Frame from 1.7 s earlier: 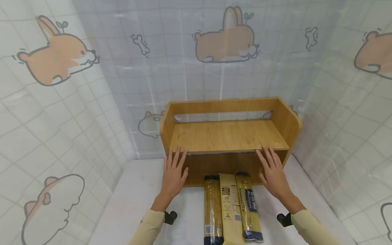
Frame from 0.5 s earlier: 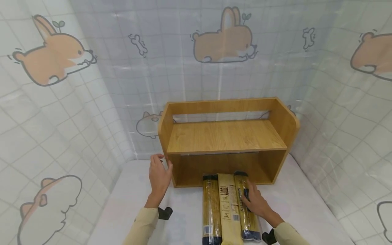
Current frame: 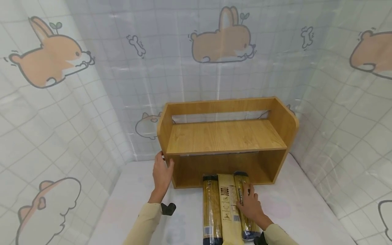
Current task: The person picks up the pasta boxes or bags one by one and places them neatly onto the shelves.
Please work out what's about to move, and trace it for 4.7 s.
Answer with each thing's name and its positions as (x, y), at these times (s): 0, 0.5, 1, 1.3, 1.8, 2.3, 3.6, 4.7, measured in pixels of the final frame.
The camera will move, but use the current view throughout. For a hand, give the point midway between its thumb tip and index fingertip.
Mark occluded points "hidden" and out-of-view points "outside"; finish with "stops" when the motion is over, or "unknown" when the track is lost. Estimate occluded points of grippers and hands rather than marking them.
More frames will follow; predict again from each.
yellow spaghetti bag with blue label: (246, 206) (246, 205) (246, 205) (247, 205) (251, 205) (254, 196) (250, 166) (268, 136)
right hand: (237, 193) (236, 193) (237, 193) (237, 192) (240, 193) (238, 188) (239, 168) (259, 132)

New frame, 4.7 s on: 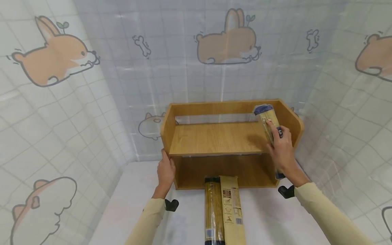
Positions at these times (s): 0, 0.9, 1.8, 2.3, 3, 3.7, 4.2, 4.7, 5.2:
right hand: (264, 133) (268, 126) (263, 131) (258, 132) (228, 156) (224, 185) (222, 192) (220, 199) (221, 200)

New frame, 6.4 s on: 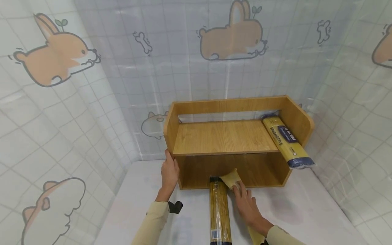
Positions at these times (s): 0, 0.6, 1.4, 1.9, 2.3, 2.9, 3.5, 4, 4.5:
pale yellow pasta bag: (244, 208) (246, 198) (240, 183) (243, 169) (253, 149) (266, 139) (265, 140) (264, 143) (263, 143)
right hand: (232, 194) (227, 193) (225, 187) (229, 169) (243, 147) (258, 129) (258, 125) (254, 129) (251, 131)

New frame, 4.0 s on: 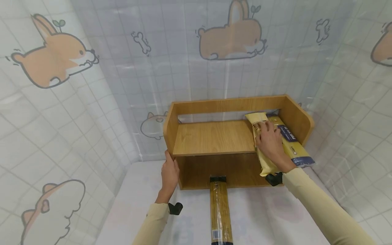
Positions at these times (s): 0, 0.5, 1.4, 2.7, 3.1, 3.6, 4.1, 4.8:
right hand: (254, 129) (251, 131) (250, 135) (216, 175) (217, 185) (213, 190) (211, 198) (211, 200)

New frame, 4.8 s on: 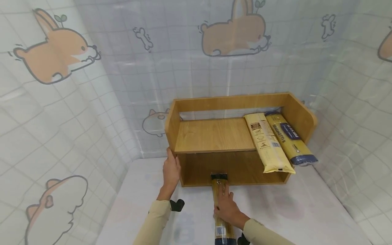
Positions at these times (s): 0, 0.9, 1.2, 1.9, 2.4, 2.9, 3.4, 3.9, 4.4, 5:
clear spaghetti bag with dark ends: (223, 209) (230, 205) (229, 202) (223, 187) (224, 168) (234, 142) (245, 139) (247, 140) (246, 141) (245, 143)
right hand: (213, 198) (217, 195) (216, 193) (211, 188) (218, 167) (229, 139) (238, 131) (238, 127) stops

